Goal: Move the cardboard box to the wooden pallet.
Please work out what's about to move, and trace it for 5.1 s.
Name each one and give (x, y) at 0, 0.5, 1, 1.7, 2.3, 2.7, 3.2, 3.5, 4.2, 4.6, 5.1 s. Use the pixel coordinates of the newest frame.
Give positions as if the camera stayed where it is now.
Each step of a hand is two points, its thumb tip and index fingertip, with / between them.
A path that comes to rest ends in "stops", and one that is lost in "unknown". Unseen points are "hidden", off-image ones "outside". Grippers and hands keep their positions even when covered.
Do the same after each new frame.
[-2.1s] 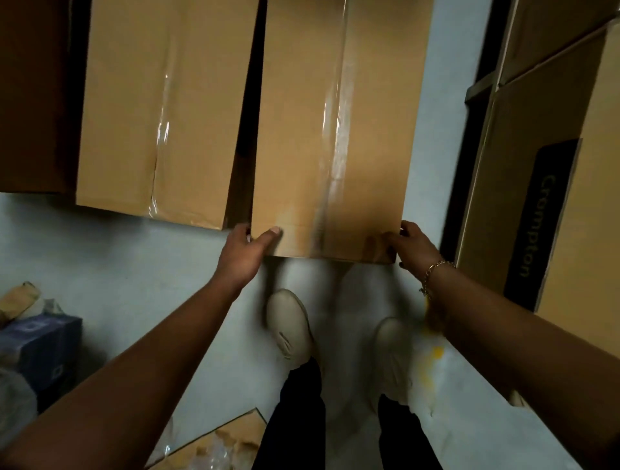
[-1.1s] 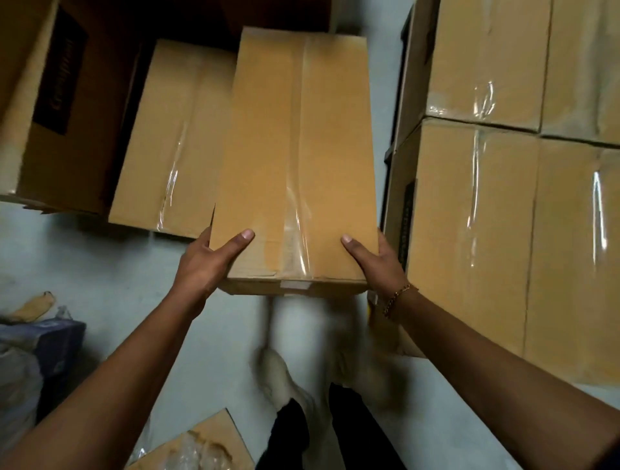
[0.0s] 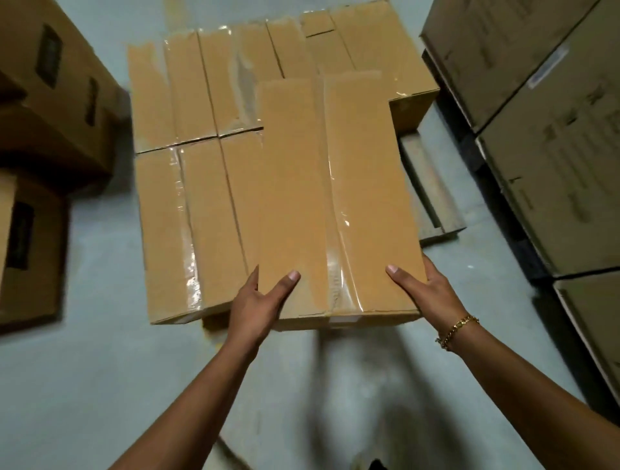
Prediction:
taped brown cardboard box: (334, 194) (422, 209) (397, 213) (379, 216) (371, 213) (368, 203) (362, 185) stops
left hand: (294, 270)/(256, 259) (415, 272)/(386, 268) (397, 266)/(373, 265) (411, 300)/(351, 277) (383, 304)/(347, 271) (370, 299)/(341, 260) (363, 275)/(331, 245) (362, 266)/(331, 235) (354, 269)/(329, 240) (354, 269)/(329, 240) (343, 268)/(310, 242)
right hand: (391, 265)/(400, 250) (499, 256)/(490, 245) (451, 250)/(452, 241) (435, 290)/(435, 253) (430, 288)/(432, 247) (422, 276)/(426, 235) (414, 256)/(420, 216) (414, 252)/(419, 214) (416, 254)/(421, 214) (416, 254)/(422, 213) (415, 245)/(414, 205)

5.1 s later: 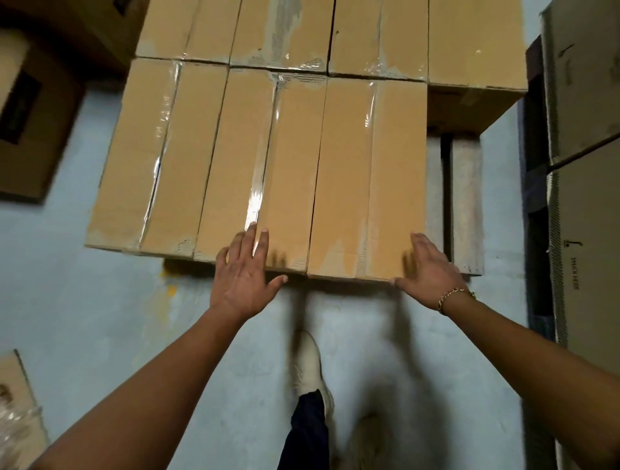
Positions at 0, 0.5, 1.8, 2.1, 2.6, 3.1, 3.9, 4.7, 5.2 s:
taped brown cardboard box: (34, 116) (34, 116) (34, 116) (34, 116) (42, 120) (10, 112) (15, 84) (291, 202) (521, 261)
left hand: (286, 272)/(261, 227) (49, 310)/(31, 278) outside outside outside outside outside (89, 321)/(81, 251) (502, 420)/(450, 333)
right hand: (390, 280)/(414, 231) (227, 275)/(246, 220) outside outside outside outside outside (245, 373)/(307, 337) outside

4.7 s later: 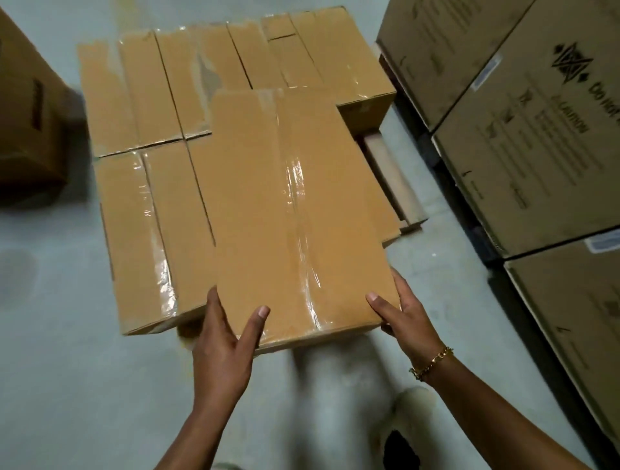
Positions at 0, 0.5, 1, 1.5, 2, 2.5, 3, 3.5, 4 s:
taped brown cardboard box: (295, 213) (474, 182) (466, 186) (431, 195) (418, 199) (404, 178) (395, 166) stops
left hand: (262, 308)/(214, 283) (489, 250)/(445, 225) (481, 230)/(439, 219) (462, 252)/(424, 238) (444, 274)/(413, 249) (422, 253)/(396, 220) (409, 237)/(386, 213) stops
right hand: (365, 290)/(379, 263) (560, 247)/(565, 224) (535, 224)/(531, 209) (491, 237)/(490, 218) (483, 260)/(481, 225) (467, 234)/(466, 205) (456, 220)/(457, 189) stops

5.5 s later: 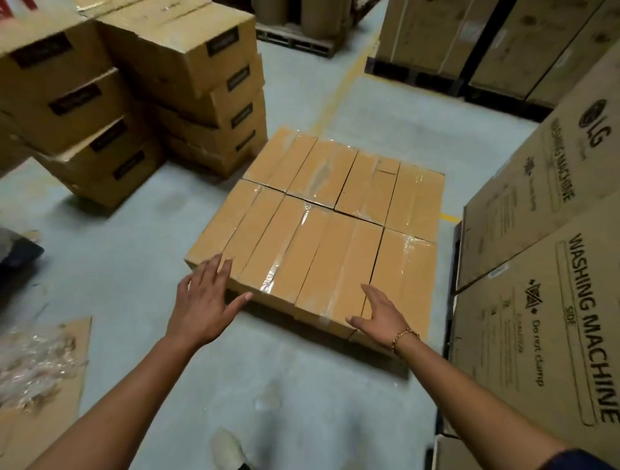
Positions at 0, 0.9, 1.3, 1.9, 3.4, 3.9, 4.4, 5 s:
cardboard box with wide pale tape marks: (201, 39) (201, 39) (201, 39) (201, 39) (201, 39) (198, 40) (203, 28) (196, 66)
left hand: (247, 291)/(228, 257) (53, 172)/(37, 151) (8, 109)/outside (6, 51)/(13, 52) (161, 17)/(160, 15) (172, 26)/(166, 31) (174, 13)/(178, 7) (157, 38)/(179, 43)
right hand: (347, 318)/(362, 283) (180, 200)/(198, 180) (121, 132)/(135, 119) (82, 82)/(102, 75) (184, 37)/(201, 46) (186, 41)/(196, 50) (184, 13)/(209, 35) (146, 62)/(165, 77)

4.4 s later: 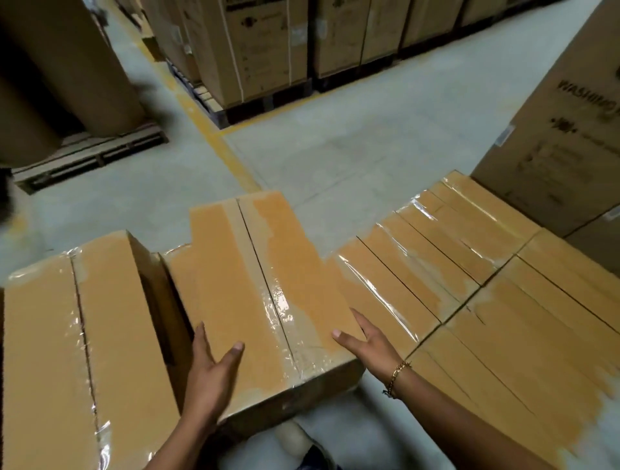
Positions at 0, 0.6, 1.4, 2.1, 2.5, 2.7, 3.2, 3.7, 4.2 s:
cardboard box with wide pale tape marks: (268, 296) (545, 384) outside outside outside outside outside outside outside
left hand: (240, 340)/(201, 318) (547, 459)/(495, 396) outside outside outside outside outside outside outside
right hand: (332, 329)/(347, 303) outside outside outside outside outside outside outside outside

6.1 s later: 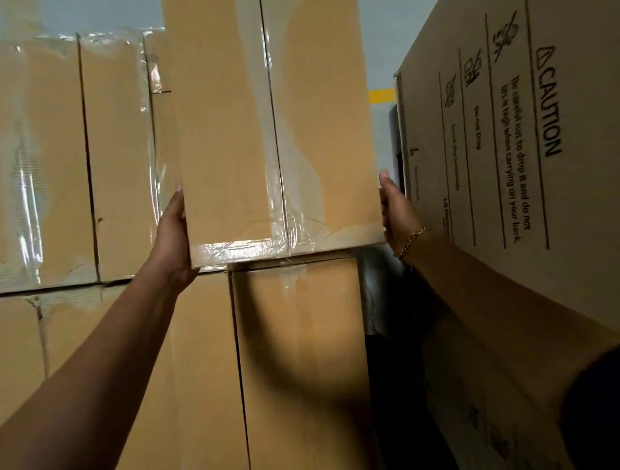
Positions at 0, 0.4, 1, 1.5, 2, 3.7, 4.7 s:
cardboard box with wide pale tape marks: (274, 121) (274, 143) (273, 170) (270, 165) (271, 153) (271, 117) (272, 111)

